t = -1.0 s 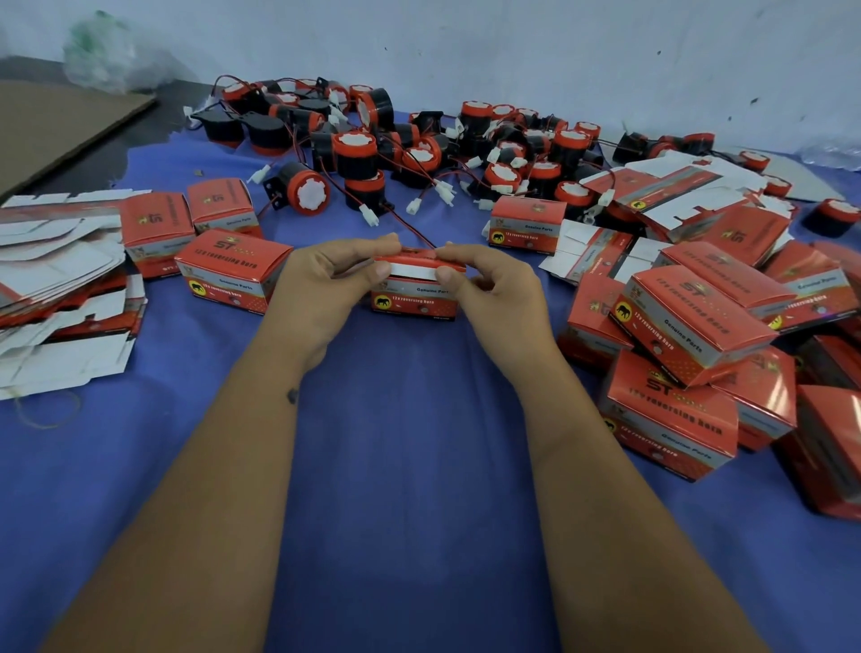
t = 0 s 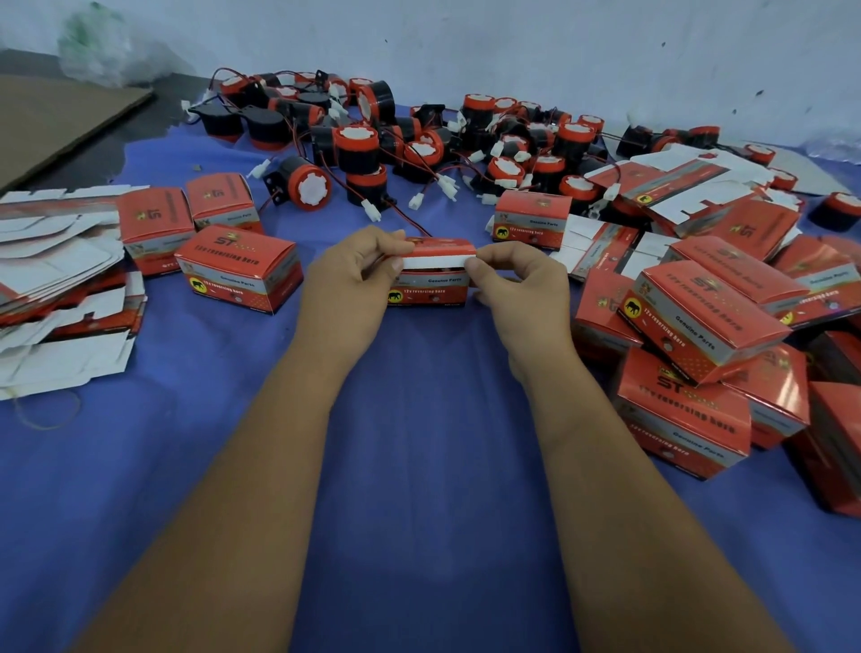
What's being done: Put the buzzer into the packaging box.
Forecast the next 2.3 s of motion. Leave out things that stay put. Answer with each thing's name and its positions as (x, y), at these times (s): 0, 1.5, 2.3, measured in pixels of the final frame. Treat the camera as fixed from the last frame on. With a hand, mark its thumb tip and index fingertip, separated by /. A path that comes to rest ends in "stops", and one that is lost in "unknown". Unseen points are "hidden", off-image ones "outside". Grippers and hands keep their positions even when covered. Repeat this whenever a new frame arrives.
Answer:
left hand: (396, 260)/(413, 247) (397, 260)/(407, 233) (418, 282)/(420, 249)
right hand: (469, 258)/(470, 259) (469, 270)/(473, 271) (462, 286)/(476, 253)

